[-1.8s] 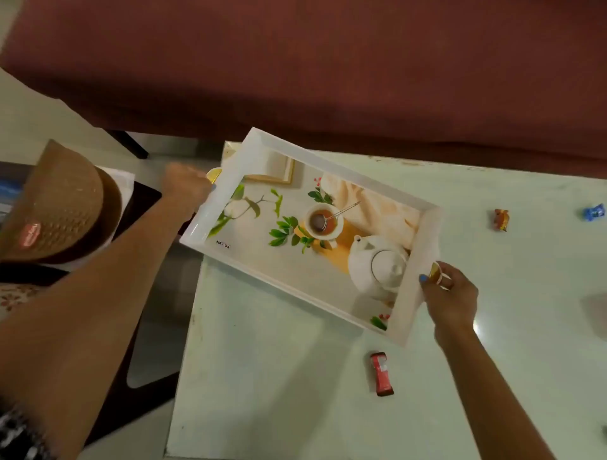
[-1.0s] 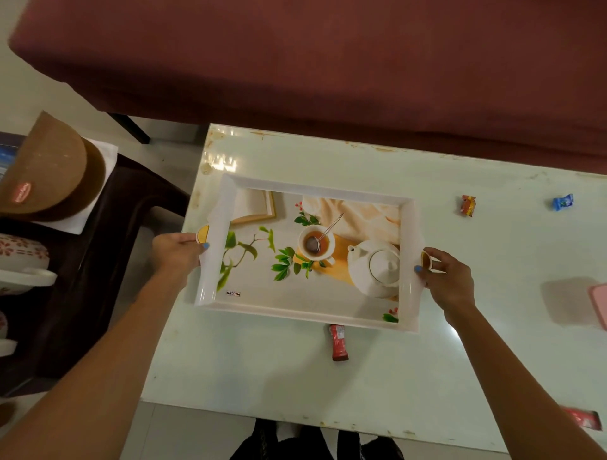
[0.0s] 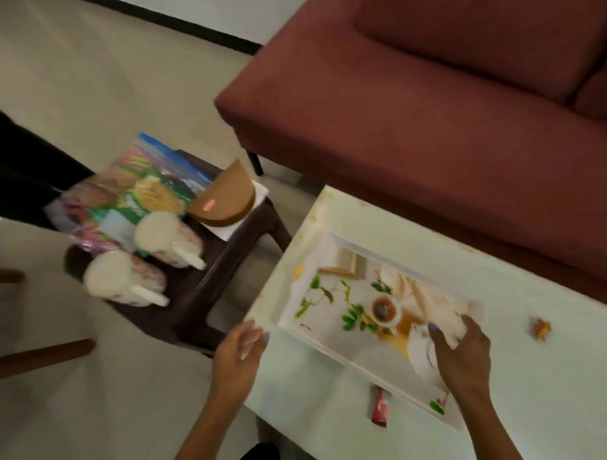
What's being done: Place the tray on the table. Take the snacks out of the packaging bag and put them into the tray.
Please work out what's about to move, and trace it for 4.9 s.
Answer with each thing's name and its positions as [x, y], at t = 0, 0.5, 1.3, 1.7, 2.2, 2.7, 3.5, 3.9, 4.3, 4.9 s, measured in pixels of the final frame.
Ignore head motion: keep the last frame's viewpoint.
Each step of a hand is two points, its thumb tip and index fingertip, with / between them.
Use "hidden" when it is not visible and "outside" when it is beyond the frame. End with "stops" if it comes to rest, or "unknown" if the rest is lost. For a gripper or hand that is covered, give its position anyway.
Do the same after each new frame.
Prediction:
clear zip bag with blue seal: [128, 197] [128, 197] [127, 196] [76, 136] [196, 213] [366, 407] [380, 419] [373, 429] [385, 442] [435, 429]
pink snack packet: [128, 169] [128, 169] [129, 174] [71, 105] [177, 135] [371, 300] [380, 327] [376, 354] [378, 384] [400, 392]
orange and black snack packet: [87, 197] [87, 197] [75, 201] [17, 142] hidden hidden hidden hidden [415, 446] [465, 444]
pink snack packet: [93, 237] [93, 237] [123, 253] [68, 205] hidden hidden hidden hidden hidden hidden
green soya sticks packet: [152, 197] [152, 197] [150, 211] [105, 159] [212, 299] outside outside outside outside [366, 433]
left hand: [265, 337]/[256, 323] [45, 304]/[51, 298] [91, 230]/[97, 236] [62, 203]/[59, 199] [153, 127]/[202, 191] [382, 329]/[358, 330] [411, 400]/[409, 394] [382, 401]/[376, 412] [381, 388]/[349, 367] [370, 396]/[380, 349]
right hand: [430, 325]/[462, 316] [210, 209]/[237, 195] [179, 170]/[188, 175] [121, 90]/[129, 103] [226, 189]/[228, 198] [427, 350]/[403, 353] [408, 359]/[396, 367] [382, 386]/[390, 425] [460, 412]/outside [547, 438]/[577, 395]

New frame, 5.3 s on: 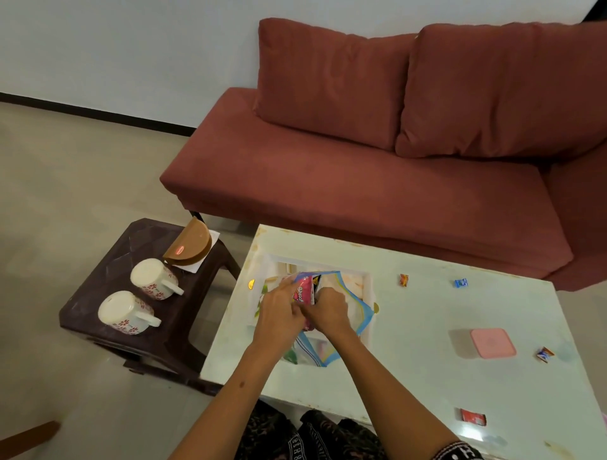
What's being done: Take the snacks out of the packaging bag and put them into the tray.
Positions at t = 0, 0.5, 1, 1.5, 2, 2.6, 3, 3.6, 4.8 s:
clear zip bag with blue seal: [327, 315] [328, 316] [338, 305] [327, 279] [322, 296] [343, 301] [343, 308] [306, 268] [309, 272]
pink snack packet: [303, 290] [307, 294] [330, 269] [398, 270] [369, 324] [367, 311] stops
orange and black snack packet: [316, 283] [317, 285] [330, 305] [311, 273] [308, 288] [321, 296] [318, 298] [355, 231] [357, 242]
green soya sticks packet: [291, 355] [298, 357] [305, 335] [311, 316] [305, 324] [324, 339] [315, 342] [287, 280] [282, 279]
left hand: [306, 300]/[301, 275] [304, 304]/[306, 279] [311, 286]/[310, 271] [298, 280]/[301, 265] [291, 301]/[293, 279] [310, 301]/[314, 275] [306, 300]/[317, 273] [282, 276]/[282, 256] [280, 276]/[279, 254]
right hand: [298, 298]/[312, 308] [306, 298]/[315, 298] [340, 265]/[348, 266] [402, 270]/[401, 280] [378, 326]/[387, 328] [314, 296]/[329, 297] [313, 295]/[325, 302] [380, 226]/[379, 230] [373, 243]/[372, 241]

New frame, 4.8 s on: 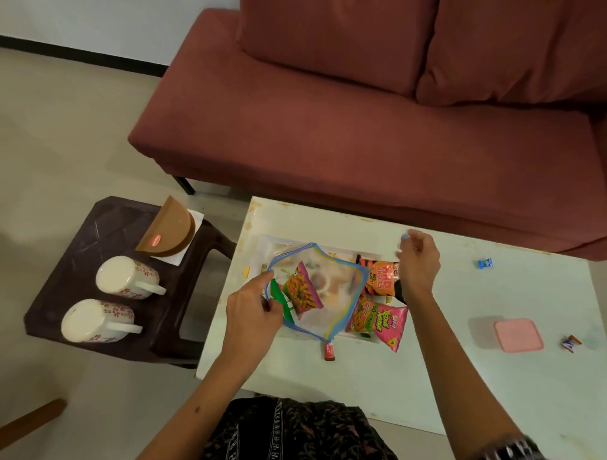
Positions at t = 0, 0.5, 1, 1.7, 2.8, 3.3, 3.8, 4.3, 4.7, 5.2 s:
clear zip bag with blue seal: [315, 290] [352, 304] [315, 307] [299, 285] [339, 303] [295, 299] [269, 284] [275, 292] [284, 299] [336, 317]
pink snack packet: [302, 289] [320, 288] [306, 280] [363, 274] stops
green soya sticks packet: [281, 302] [301, 298] [279, 301] [278, 293] [311, 302] [338, 290] [388, 276] [350, 309] stops
left hand: [278, 297]/[275, 265] [304, 302]/[304, 263] [280, 301]/[285, 270] [259, 287]/[258, 258] [293, 299]/[303, 268] [264, 294]/[268, 261] [227, 303]/[223, 269] [231, 311]/[224, 274] [240, 316]/[236, 278] [281, 359]/[291, 325]
right hand: [397, 241]/[395, 236] [311, 290]/[315, 287] [307, 280]/[325, 280] [360, 272]/[370, 279] [290, 300]/[305, 296] [335, 293]/[343, 278] [385, 279]/[390, 276] [345, 304]/[359, 298] [371, 318]/[371, 310] [375, 332]/[361, 341]

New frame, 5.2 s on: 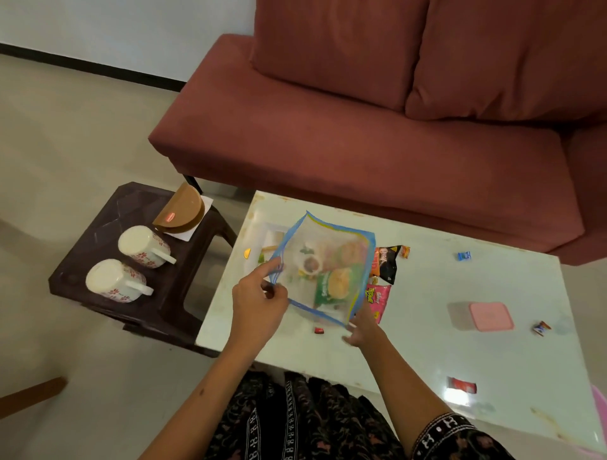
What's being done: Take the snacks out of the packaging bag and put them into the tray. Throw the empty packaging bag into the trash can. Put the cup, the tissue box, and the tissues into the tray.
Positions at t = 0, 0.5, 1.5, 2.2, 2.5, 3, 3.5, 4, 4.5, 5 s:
clear zip bag with blue seal: [322, 270] [324, 321] outside outside outside outside outside outside [597, 402] [597, 402]
left hand: [275, 286]/[284, 261] [323, 322]/[305, 333] outside outside outside outside outside outside outside outside/[595, 327]
right hand: [357, 294]/[346, 304] [332, 310]/[327, 311] outside outside outside outside outside outside outside outside

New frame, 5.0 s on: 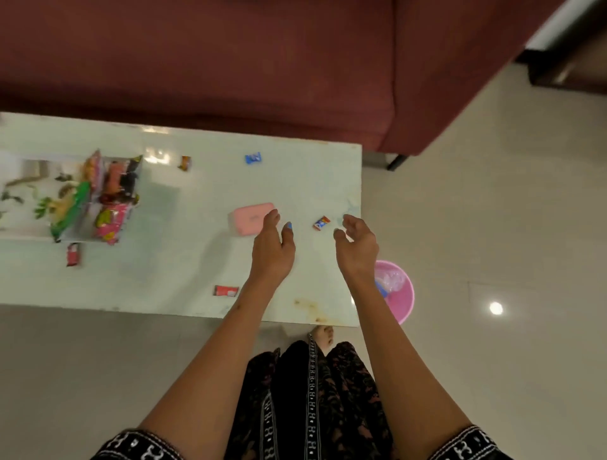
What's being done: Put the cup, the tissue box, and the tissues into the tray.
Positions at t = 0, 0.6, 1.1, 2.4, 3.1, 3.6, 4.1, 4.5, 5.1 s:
white floral mug: outside outside outside outside outside outside outside [6, 205] [13, 206]
white floral mug: outside outside outside outside outside outside outside [26, 180] [30, 179]
left hand: [280, 223]/[268, 209] outside outside outside outside outside outside outside [13, 214]/outside
right hand: [333, 230]/[338, 216] [27, 249]/[42, 230] outside outside outside outside outside [19, 190]/[0, 166] [28, 187]/[7, 160]

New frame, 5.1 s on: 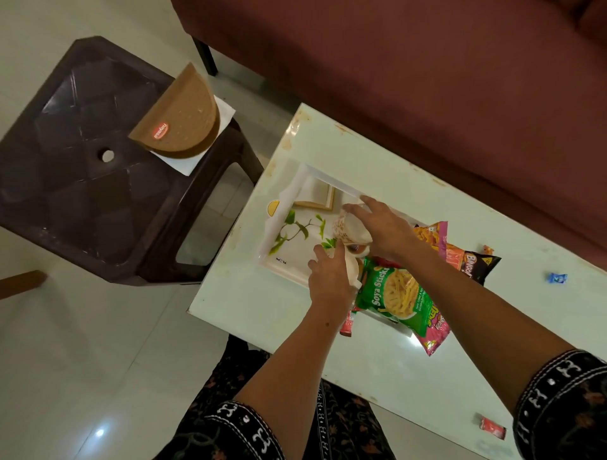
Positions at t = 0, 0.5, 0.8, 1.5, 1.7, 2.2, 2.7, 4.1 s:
brown semicircular tissue holder: [178, 116] [178, 116] [178, 116] [152, 124] [163, 145] [264, 186] [303, 215] [291, 217]
white folded tissues: [193, 147] [193, 147] [193, 147] [193, 147] [193, 147] [193, 147] [193, 147] [204, 133]
left hand: [355, 286]/[338, 240] [216, 228]/[195, 205] [137, 185]/[130, 171] [98, 167]/[92, 141] [145, 187]/[128, 154] [250, 219]/[246, 199] [289, 227]/[293, 222] [176, 151]/[158, 138]
right hand: [364, 249]/[347, 203] [261, 205]/[273, 175] [180, 147]/[207, 150] [157, 110]/[155, 119] [154, 150]/[156, 154] [243, 192]/[253, 189] [299, 231]/[305, 226] [193, 162]/[211, 162]

